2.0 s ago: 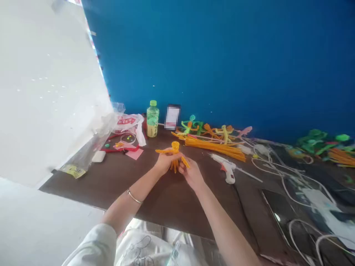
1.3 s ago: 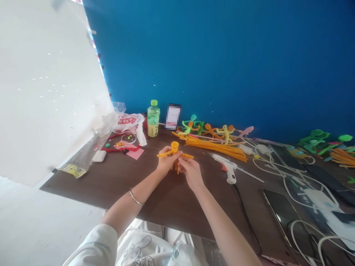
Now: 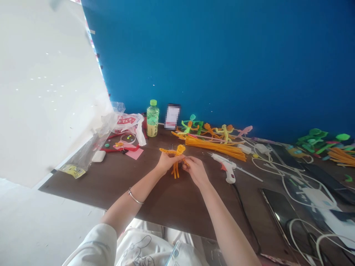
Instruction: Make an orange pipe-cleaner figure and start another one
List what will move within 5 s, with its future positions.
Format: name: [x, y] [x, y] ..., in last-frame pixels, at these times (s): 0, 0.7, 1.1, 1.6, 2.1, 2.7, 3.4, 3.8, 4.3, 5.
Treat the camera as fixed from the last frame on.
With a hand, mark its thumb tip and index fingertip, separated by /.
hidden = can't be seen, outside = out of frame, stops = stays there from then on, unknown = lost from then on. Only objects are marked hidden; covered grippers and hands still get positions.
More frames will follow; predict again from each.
right hand: [184, 156]/[182, 160] [186, 161]/[180, 157] [186, 158]/[184, 157] [187, 155]/[187, 155] [188, 159]/[184, 157] [185, 162]/[181, 158] [183, 161]/[183, 161] [191, 153]/[187, 154] [184, 158]/[184, 160] [194, 152]/[195, 153]

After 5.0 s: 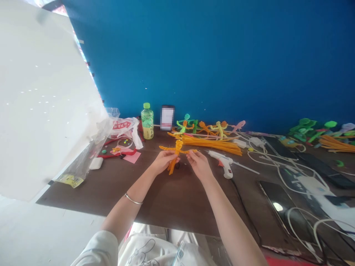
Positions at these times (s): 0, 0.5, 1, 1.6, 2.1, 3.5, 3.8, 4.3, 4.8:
orange pipe-cleaner figure: [177, 152] [179, 153] [183, 155] [180, 151] [178, 150] [169, 145] [174, 147] [178, 152] [176, 148]
left hand: [178, 154]/[177, 153] [180, 158]/[178, 150] [171, 149]/[173, 146] [170, 150]/[169, 144] [168, 146]/[168, 147] [171, 147]/[172, 148] [173, 149]/[173, 155] [178, 153]/[177, 158] [175, 151]/[176, 153]
right hand: [190, 151]/[191, 152] [189, 150]/[188, 148] [193, 149]/[191, 147] [190, 150]/[189, 149] [189, 150]/[189, 149] [178, 155]/[176, 156] [183, 155]/[188, 148] [183, 155]/[184, 148] [184, 155]/[184, 148]

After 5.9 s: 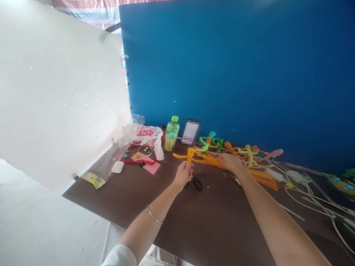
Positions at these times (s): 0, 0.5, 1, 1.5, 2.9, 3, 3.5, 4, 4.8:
orange pipe-cleaner figure: [190, 158] [189, 159] [193, 161] [200, 167] [195, 167] [195, 166] [207, 180] [206, 176] [196, 168]
single orange pipe cleaner: hidden [227, 146] [239, 177] [234, 183] [234, 183] [235, 187] [247, 173] [261, 157] [269, 179]
left hand: [191, 161]/[192, 166] [192, 162]/[192, 165] [195, 164]/[195, 167] [198, 167]/[195, 177] [193, 166]/[187, 174] [193, 166]/[187, 173] [205, 178]/[198, 180] [203, 178]/[200, 182] [195, 172]/[195, 173]
right hand: [219, 158]/[218, 160] [228, 147]/[224, 147] [208, 169]/[206, 165] [205, 176]/[204, 172] [205, 177]/[202, 176] [206, 176]/[203, 176] [216, 174]/[214, 176] [213, 163]/[213, 167] [206, 171]/[206, 176]

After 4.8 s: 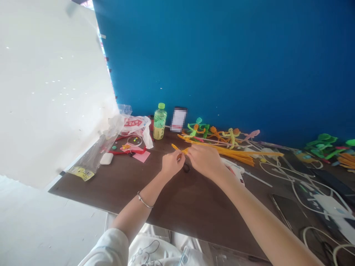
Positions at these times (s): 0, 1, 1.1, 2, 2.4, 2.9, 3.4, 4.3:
orange pipe-cleaner figure: [183, 151] [181, 148] [180, 148] [188, 152] [191, 152] stops
single orange pipe cleaner: [244, 153] [213, 179] [210, 178] [218, 184] [220, 185] [220, 185] [221, 183] [222, 179]
left hand: [183, 156]/[183, 157] [179, 148]/[178, 152] [180, 148]/[178, 152] [186, 153]/[182, 159] [189, 155]/[186, 150] [189, 156]/[190, 153] [191, 155]/[189, 156] [191, 156]/[188, 158]
right hand: [191, 153]/[192, 158] [191, 160]/[184, 150] [187, 157]/[183, 149] [190, 155]/[193, 156] [194, 155]/[198, 156] [194, 156]/[198, 157] [195, 156]/[197, 158] [194, 157]/[192, 156]

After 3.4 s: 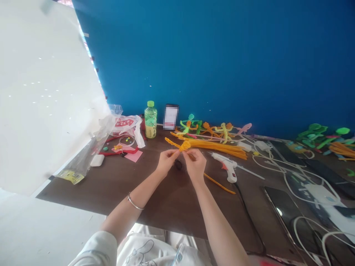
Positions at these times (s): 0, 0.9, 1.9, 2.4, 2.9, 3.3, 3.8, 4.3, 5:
single orange pipe cleaner: [210, 178] [211, 174] [210, 169] [210, 170] [208, 178] [206, 178] [215, 186] [218, 187] hidden
right hand: [184, 152]/[187, 154] [184, 153]/[183, 152] [185, 155]/[181, 152] [184, 155]/[181, 152] [181, 158]/[178, 153] [182, 156]/[179, 153] [183, 156]/[183, 156] [181, 156]/[180, 159] [181, 153]/[181, 152]

